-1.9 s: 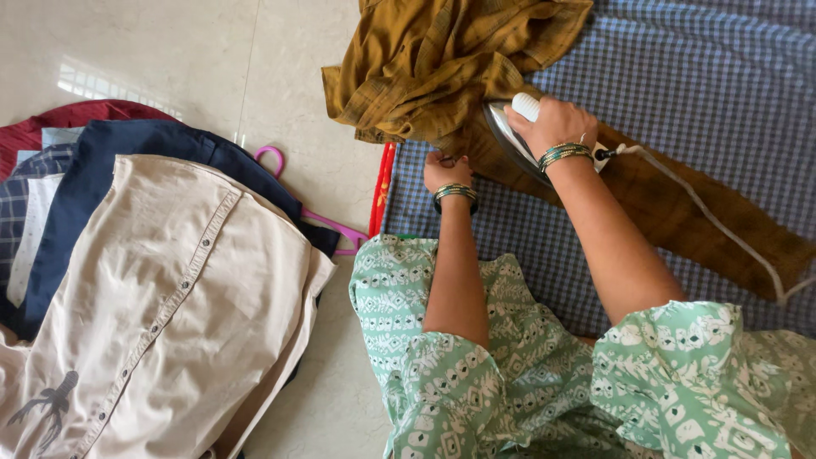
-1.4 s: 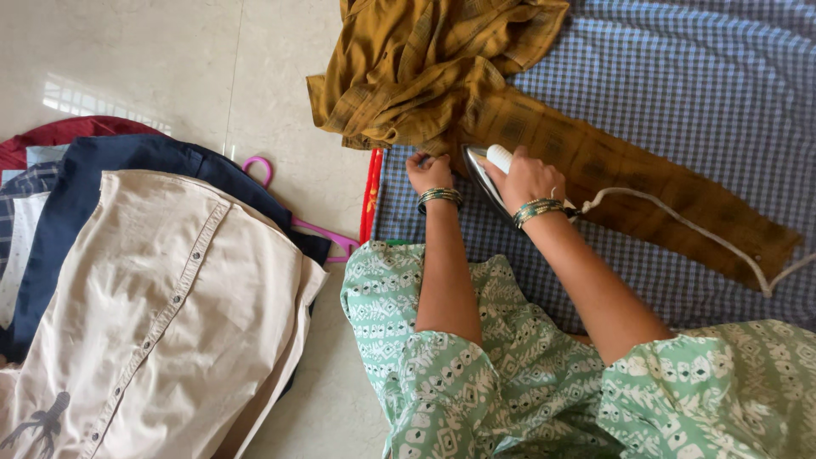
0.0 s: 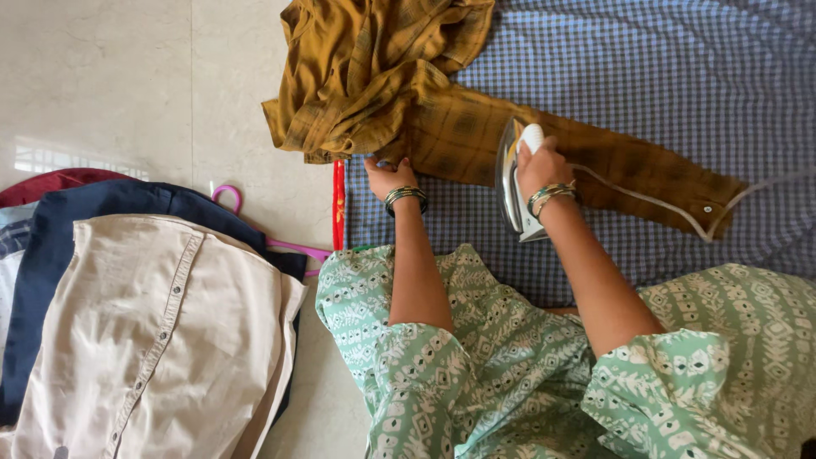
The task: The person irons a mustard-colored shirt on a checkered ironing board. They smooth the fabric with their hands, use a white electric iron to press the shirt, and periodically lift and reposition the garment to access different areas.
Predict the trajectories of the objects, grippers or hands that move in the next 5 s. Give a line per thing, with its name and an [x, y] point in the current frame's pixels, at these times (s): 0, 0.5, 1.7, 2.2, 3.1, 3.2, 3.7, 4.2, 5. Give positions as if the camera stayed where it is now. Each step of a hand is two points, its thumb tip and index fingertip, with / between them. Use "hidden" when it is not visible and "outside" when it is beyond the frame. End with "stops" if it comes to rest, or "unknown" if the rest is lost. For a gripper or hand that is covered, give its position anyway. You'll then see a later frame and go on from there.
white electric iron: [527, 179] [614, 195] [707, 209] [743, 195] [811, 170] [788, 176] [712, 184] [671, 169] [565, 129]
left hand: [405, 161]/[375, 159] [492, 156]/[476, 127] [488, 146]/[470, 118] [593, 171]/[603, 150] [686, 190]/[694, 167] [647, 164]/[649, 141] [506, 125]/[499, 92] [462, 115]/[453, 80] [436, 192]/[429, 169]
right hand: [522, 144]/[544, 151] [629, 158]/[649, 170] [754, 162]/[774, 178] unknown

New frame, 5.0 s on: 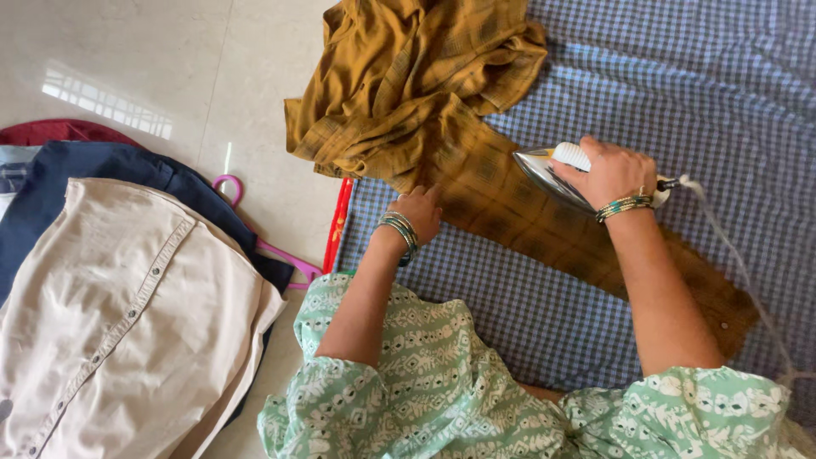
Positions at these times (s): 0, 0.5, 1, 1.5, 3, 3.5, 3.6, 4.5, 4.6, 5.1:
white electric iron: [580, 176] [527, 139] [542, 178] [683, 174] [731, 161] [731, 170] [725, 171] [556, 202] [557, 190] [505, 219]
mustard plaid shirt: [433, 115] [436, 104] [422, 109] [419, 102] [449, 135] [444, 127] [442, 127] [431, 121] [428, 120] [421, 123]
left hand: [438, 210]/[436, 186] [429, 188]/[435, 171] [436, 179]/[450, 162] [446, 203]/[453, 168] [456, 250]/[489, 216] [457, 195]/[483, 180] [461, 186]/[478, 175] [466, 192]/[482, 176] stops
right hand: [552, 165]/[586, 153] [492, 126]/[523, 116] [512, 183]/[537, 167] [663, 178]/[698, 142] [784, 327]/outside [741, 181]/[775, 143] [737, 170]/[762, 154] [532, 198]/[563, 187] [535, 177]/[569, 170] [507, 186]/[528, 198]

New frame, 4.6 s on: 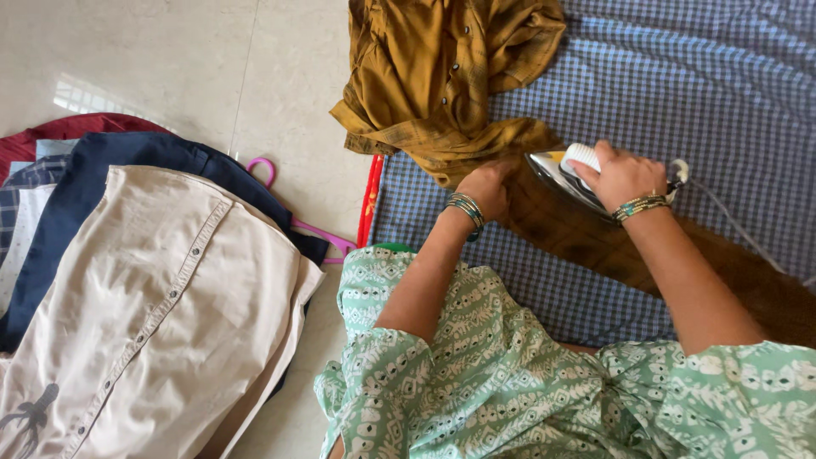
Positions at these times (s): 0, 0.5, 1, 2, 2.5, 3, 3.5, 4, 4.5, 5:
white electric iron: [590, 179] [536, 208] [549, 175] [548, 217] [560, 171] [619, 216] [768, 288] [657, 266] [566, 173] [537, 237]
left hand: [503, 184]/[515, 162] [502, 179]/[515, 161] [512, 149]/[521, 124] [493, 133]/[505, 99] [509, 147]/[518, 115] [516, 180]/[520, 132] [518, 140]/[525, 112] [514, 117]/[508, 117] [519, 130]/[512, 123] [512, 125]/[509, 120]
right hand: [571, 166]/[604, 158] [541, 175]/[562, 188] [552, 135]/[572, 148] [552, 192]/[576, 201] [563, 131]/[590, 139] [623, 190]/[650, 195] [776, 287]/[811, 287] [649, 266]/[675, 258] [562, 146]/[592, 153] [537, 221]/[562, 236]

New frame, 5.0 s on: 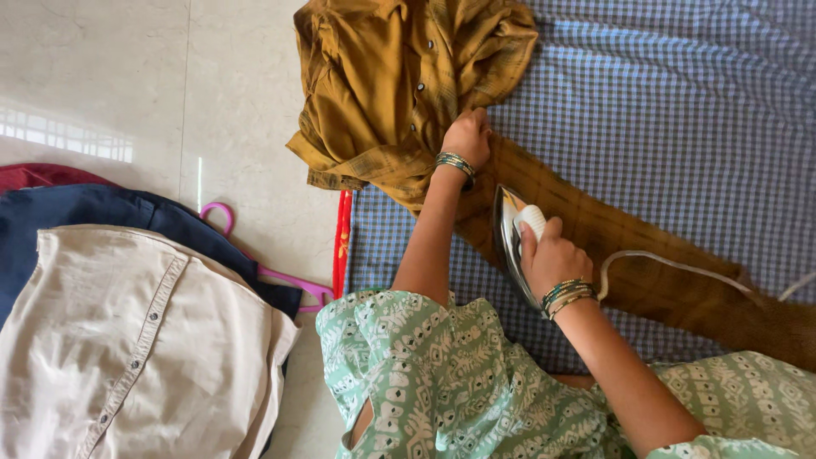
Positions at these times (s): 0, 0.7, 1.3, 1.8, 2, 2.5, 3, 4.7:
white electric iron: [525, 245] [567, 194] [714, 220] [792, 189] [789, 143] outside stops
mustard plaid shirt: [428, 122] [418, 116] [417, 110] [447, 162] [440, 169] [427, 174] [513, 232] [677, 422]
left hand: [487, 129]/[483, 124] [474, 125]/[473, 120] [486, 142]/[474, 130] [512, 261]/[526, 256] [492, 270]/[507, 250] [443, 225]/[431, 207] [607, 374]/[608, 362] [646, 414]/[691, 367]
right hand: [523, 226]/[548, 236] [557, 164]/[583, 175] [718, 186]/[742, 205] [787, 138]/[804, 155] [775, 137]/[789, 145] [766, 183]/[779, 182] [575, 287]/[550, 292] outside

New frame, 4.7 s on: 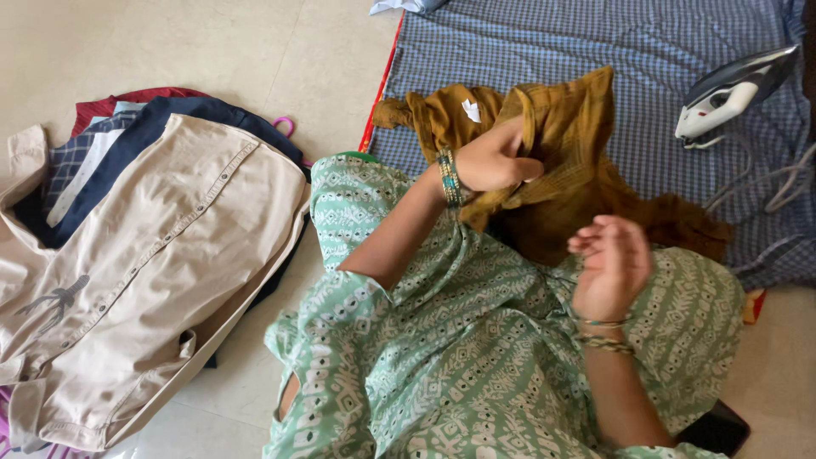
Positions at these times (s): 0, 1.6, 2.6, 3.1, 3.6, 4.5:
mustard plaid shirt: [555, 166] [400, 38] [437, 27] [329, 47] [421, 106] [394, 119]
right hand: [613, 225]/[605, 217] [632, 80]/[644, 80] [464, 28]/outside [640, 100]/[638, 82] [750, 188]/[738, 187] [772, 257]/[779, 257]

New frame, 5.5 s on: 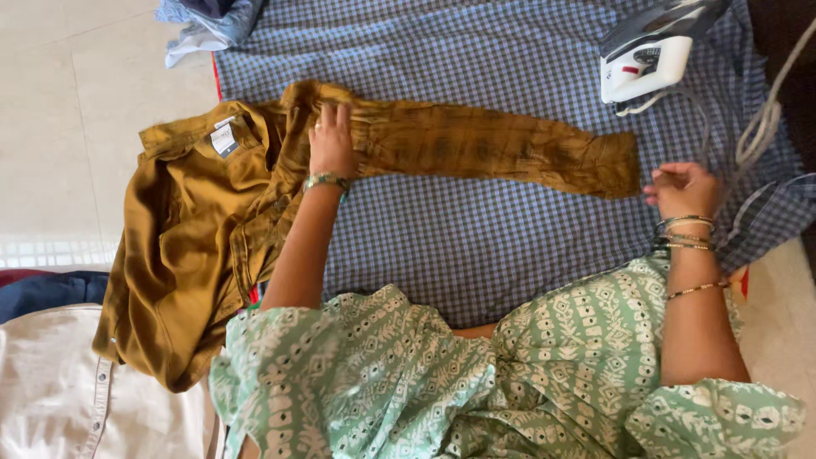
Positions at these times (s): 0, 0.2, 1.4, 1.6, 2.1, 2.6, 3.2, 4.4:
mustard plaid shirt: [278, 185] [284, 188] [290, 189] [288, 188] [267, 194] [257, 213] [255, 208] [271, 195]
left hand: [345, 146]/[340, 102] [346, 199]/[344, 172] [350, 196]/[357, 170] [344, 189]/[349, 166] [328, 183]/[332, 155] [315, 174]/[313, 162] [320, 188]/[323, 180] [334, 211]/[336, 207]
right hand: [660, 170]/[664, 164] [630, 172]/[644, 165] [642, 167]/[656, 166] [654, 162]/[668, 163] [685, 151]/[694, 145] [693, 163]/[705, 145] [677, 153]/[680, 144] [633, 175]/[625, 166]

